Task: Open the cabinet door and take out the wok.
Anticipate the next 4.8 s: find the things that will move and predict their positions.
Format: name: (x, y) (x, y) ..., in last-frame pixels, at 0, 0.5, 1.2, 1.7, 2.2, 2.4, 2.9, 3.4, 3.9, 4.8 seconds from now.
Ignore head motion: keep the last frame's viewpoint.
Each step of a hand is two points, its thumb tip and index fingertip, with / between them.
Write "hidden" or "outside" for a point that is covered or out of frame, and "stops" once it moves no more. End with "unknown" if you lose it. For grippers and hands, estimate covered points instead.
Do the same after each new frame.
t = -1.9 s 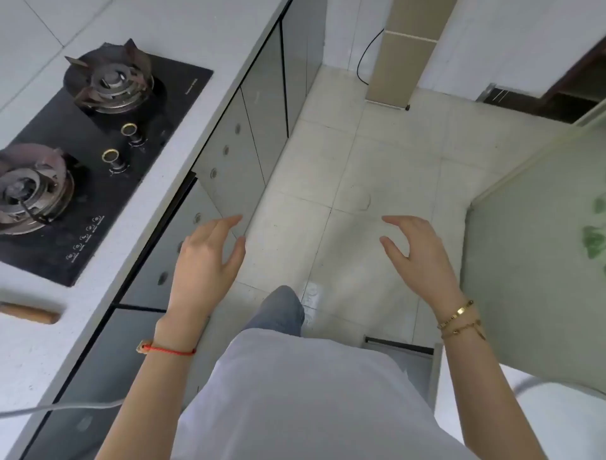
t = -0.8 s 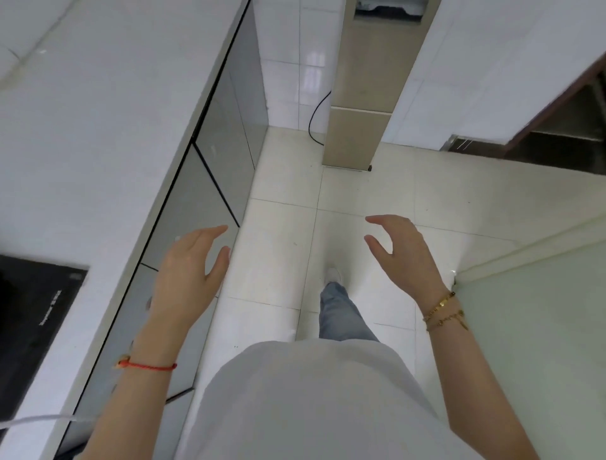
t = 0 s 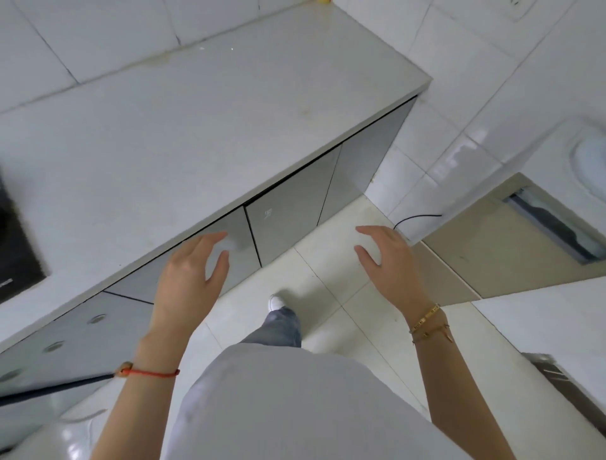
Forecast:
grey cabinet door with black trim: (213, 264) (213, 264) (213, 264) (213, 264) (213, 264) (213, 264) (209, 260) (222, 271) (234, 290) (226, 335)
left hand: (222, 257)/(223, 237) (191, 195)/(187, 178) (234, 211)/(222, 199) (239, 245)/(228, 237) (230, 247)/(221, 239) (230, 234)/(221, 226) (226, 219)/(223, 214) (237, 239)/(233, 233) (261, 267)/(246, 263) (237, 372)/(221, 376)
right hand: (359, 249)/(359, 232) (306, 159)/(300, 146) (306, 147)/(294, 138) (297, 193)/(287, 186) (267, 215)/(259, 206) (262, 217)/(255, 207) (256, 219)/(250, 208) (257, 242)/(250, 227) (272, 276)/(261, 261) (251, 359)/(235, 357)

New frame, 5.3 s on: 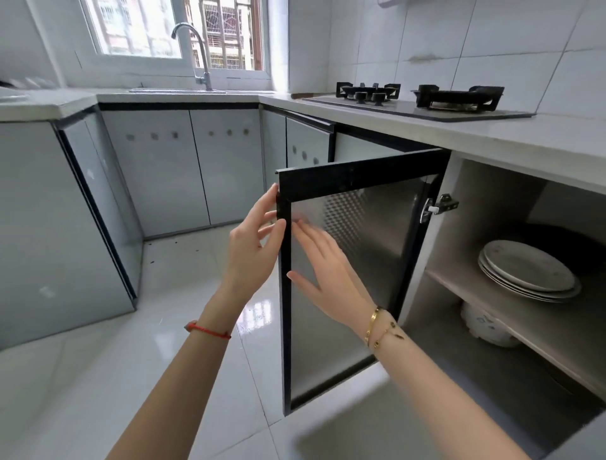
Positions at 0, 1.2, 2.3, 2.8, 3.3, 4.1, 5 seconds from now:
grey cabinet door with black trim: (355, 275) (395, 340) stops
grey cabinet door with black trim: (585, 444) (585, 444) outside outside hidden hidden hidden
left hand: (279, 221)/(274, 184) (498, 300)/(509, 273) outside outside unknown
right hand: (288, 269)/(298, 222) outside outside unknown

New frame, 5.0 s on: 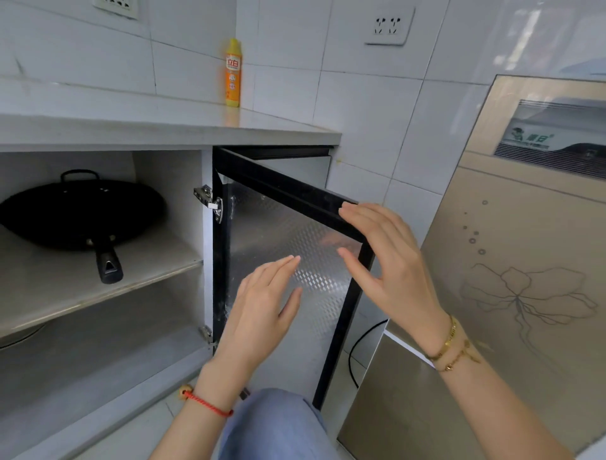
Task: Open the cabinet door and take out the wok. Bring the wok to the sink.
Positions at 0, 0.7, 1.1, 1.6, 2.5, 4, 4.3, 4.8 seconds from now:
grey cabinet door with black trim: (284, 280) (259, 263) stops
black wok with long handle: (83, 214) (83, 214) (83, 214) (89, 205) (91, 239) outside outside hidden
left hand: (298, 290)/(297, 257) (71, 259)/(66, 241) (81, 241)/(75, 239) (106, 244)/(108, 253) (141, 290)/(143, 293) (427, 198)/(331, 203) outside unknown
right hand: (344, 244)/(347, 210) (159, 247)/(160, 228) (91, 248)/(109, 239) (94, 258)/(100, 258) (139, 315)/(141, 312) unknown

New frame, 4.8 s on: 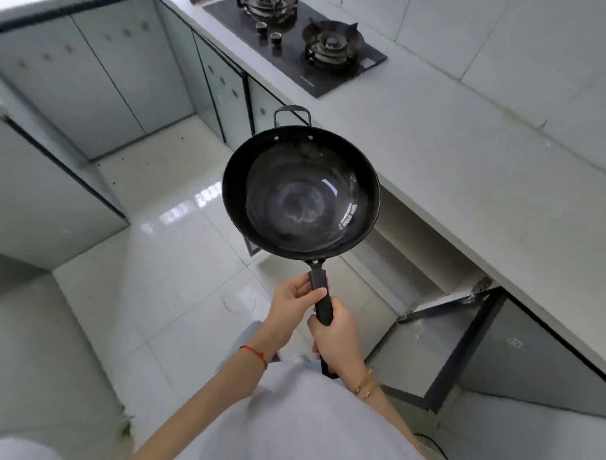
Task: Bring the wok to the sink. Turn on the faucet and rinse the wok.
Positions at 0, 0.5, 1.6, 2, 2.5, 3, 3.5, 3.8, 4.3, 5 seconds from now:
black wok with long handle: (301, 193) (149, 128) outside outside outside outside outside outside outside outside
left hand: (324, 292)/(326, 275) (212, 214)/(211, 204) (89, 30)/(88, 28) (67, 4)/(67, 3) outside outside outside outside outside outside
right hand: (315, 320)/(316, 317) (212, 238)/(210, 235) (95, 45)/(92, 40) (68, 11)/(65, 4) outside outside outside outside outside outside

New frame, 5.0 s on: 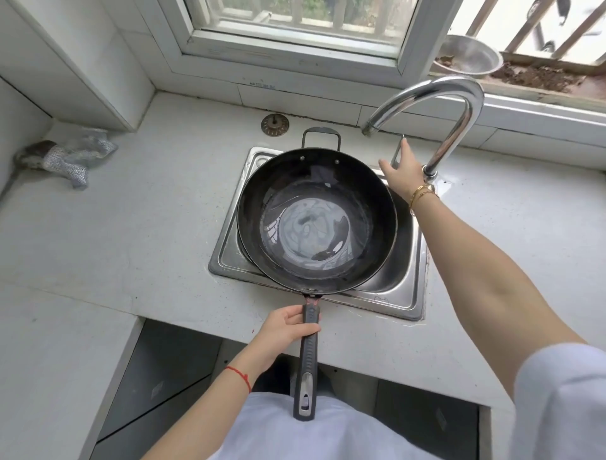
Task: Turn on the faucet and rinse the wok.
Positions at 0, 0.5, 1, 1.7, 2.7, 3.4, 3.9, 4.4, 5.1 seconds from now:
black wok with long handle: (316, 221) (318, 222) (317, 222) (313, 226) (310, 231) (306, 211) (310, 230) (304, 218) (305, 224)
chrome faucet lever: (398, 157) (398, 158) (393, 163) (392, 178) stops
left hand: (320, 329)/(317, 311) (319, 331)/(319, 313) (320, 330)/(318, 313) (314, 324)/(315, 313) (317, 327)/(322, 317) (324, 321)/(327, 312) (321, 328)/(331, 321) (324, 323)/(327, 314) (325, 326)/(331, 316)
right hand: (382, 159)/(406, 139) (384, 164)/(405, 139) (376, 170)/(392, 151) (308, 333)/(320, 328) (306, 349)/(300, 358) (308, 350)/(306, 358) (308, 358)/(303, 361) (310, 358)/(309, 363) (312, 358)/(309, 364)

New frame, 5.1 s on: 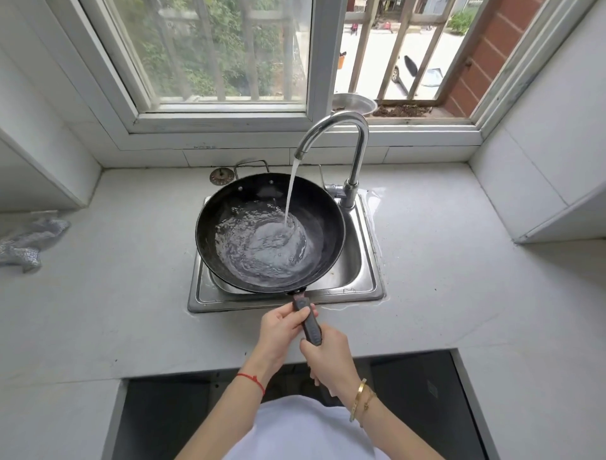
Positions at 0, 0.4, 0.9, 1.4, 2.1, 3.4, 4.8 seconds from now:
black wok with long handle: (270, 232) (255, 235) (275, 239) (251, 234) (255, 234) (240, 222) (274, 243)
left hand: (308, 312)/(310, 304) (298, 311)/(298, 305) (306, 313)/(310, 308) (293, 310)/(291, 304) (291, 306)/(298, 304) (287, 300)/(279, 301) (312, 320)/(314, 316)
right hand: (305, 341)/(304, 344) (293, 345)/(296, 349) (303, 344)/(301, 347) (288, 342)/(291, 346) (289, 335)/(291, 341) (273, 334)/(278, 341) (294, 342)/(296, 350)

